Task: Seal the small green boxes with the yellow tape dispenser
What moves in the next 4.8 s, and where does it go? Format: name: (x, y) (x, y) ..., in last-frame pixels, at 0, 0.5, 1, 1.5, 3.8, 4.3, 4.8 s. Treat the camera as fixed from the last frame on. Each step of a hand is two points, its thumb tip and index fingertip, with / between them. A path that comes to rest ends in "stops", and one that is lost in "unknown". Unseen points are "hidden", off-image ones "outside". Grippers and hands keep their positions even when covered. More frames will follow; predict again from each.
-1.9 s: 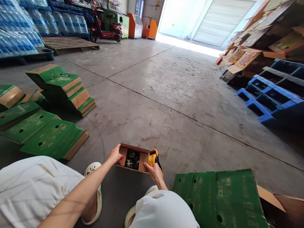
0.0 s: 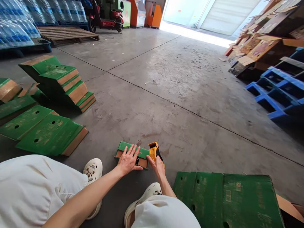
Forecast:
yellow tape dispenser: (154, 153) (154, 154) (153, 158) (160, 158) (133, 167) hidden hidden
small green box: (133, 155) (132, 155) (133, 156) (133, 167) (129, 168) stops
left hand: (143, 168)/(140, 147) (142, 157)/(139, 146) (131, 168)/(143, 149) (131, 183)/(145, 164) (126, 155)/(123, 158) (125, 155)/(123, 158) (116, 152)/(114, 156)
right hand: (148, 156)/(153, 160) (148, 157)/(151, 161) (148, 157)/(151, 162) (161, 160)/(158, 166) (134, 172)/(137, 173) unknown

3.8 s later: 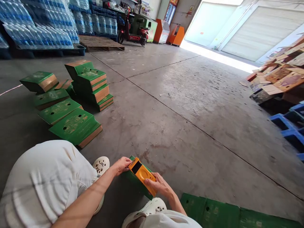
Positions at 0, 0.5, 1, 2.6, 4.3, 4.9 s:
yellow tape dispenser: (143, 175) hidden hidden (135, 168) (138, 173) (142, 175)
left hand: (137, 162)/(132, 164) (135, 162)/(132, 164) (127, 156)/(123, 160) (123, 155)/(123, 156) unknown

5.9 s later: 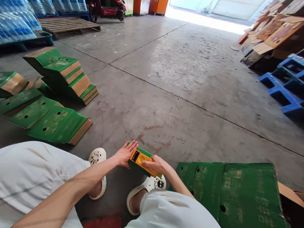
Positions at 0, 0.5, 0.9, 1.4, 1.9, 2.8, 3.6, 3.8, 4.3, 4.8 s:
yellow tape dispenser: (144, 162) (143, 162) (155, 167) (157, 171) (157, 170) (145, 163) (145, 163) (143, 159) (146, 160) (151, 159)
small green box: (141, 158) (141, 158) (138, 155) (137, 157) (135, 156) (122, 146) (121, 146) (121, 145) stops
left hand: (132, 169)/(139, 146) (127, 164)/(137, 146) (125, 162)/(136, 144) (125, 163)/(138, 147) (134, 169)/(147, 154) (126, 160)/(134, 148) (125, 160)/(135, 151) (125, 160)/(135, 151) (124, 144)/(125, 134) (116, 135)/(114, 131)
right hand: (142, 163)/(150, 167) (141, 162)/(146, 166) (149, 166)/(157, 171) (155, 171)/(165, 176) (155, 170)/(165, 174) (142, 164)/(149, 169) (142, 162)/(149, 166) (138, 158)/(143, 161) (142, 159)/(149, 164) (147, 157)/(152, 163)

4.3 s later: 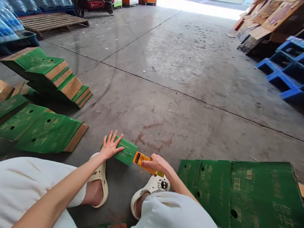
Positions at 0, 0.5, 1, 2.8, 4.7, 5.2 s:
yellow tape dispenser: (146, 163) (151, 162) (159, 153) (160, 164) hidden (155, 158)
small green box: (121, 150) (122, 148) (135, 153) (135, 153) (135, 152) (132, 151)
left hand: (123, 147)/(123, 136) (113, 138)/(110, 134) (124, 155)/(121, 149) (117, 138)/(114, 138) (133, 142)/(131, 143) (129, 141)/(129, 143)
right hand: (142, 163)/(150, 167) (146, 160)/(153, 166) (157, 155)/(161, 161) (159, 165)/(164, 171) unknown

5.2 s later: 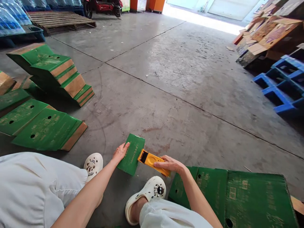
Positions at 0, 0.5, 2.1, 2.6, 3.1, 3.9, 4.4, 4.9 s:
yellow tape dispenser: (154, 162) (124, 148) (144, 171) (142, 169) (140, 167) (123, 142) (132, 154) hidden
small green box: (131, 154) (123, 149) (125, 150) (123, 148) (123, 147) (117, 132) stops
left hand: (128, 143)/(128, 145) (113, 148)/(108, 136) (117, 145)/(118, 139) (131, 161)/(134, 148) (122, 162)/(122, 143) (114, 146)/(113, 128) (112, 146)/(115, 128) (115, 144)/(115, 128)
right hand: (152, 164)/(158, 168) (122, 149)/(126, 154) (142, 172)/(147, 177) (137, 168)/(142, 174) (138, 168)/(143, 173) (120, 141)/(124, 148) (128, 152)/(132, 159) unknown

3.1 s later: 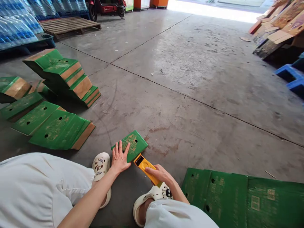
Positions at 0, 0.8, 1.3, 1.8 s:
yellow tape dispenser: (147, 169) (129, 143) (138, 155) hidden
small green box: (130, 148) (124, 133) stops
left hand: (129, 163)/(129, 143) (120, 147)/(120, 128) (119, 146)/(121, 128) (122, 144)/(121, 128)
right hand: (145, 170)/(150, 175) (127, 142)/(131, 149) (135, 153)/(139, 160) unknown

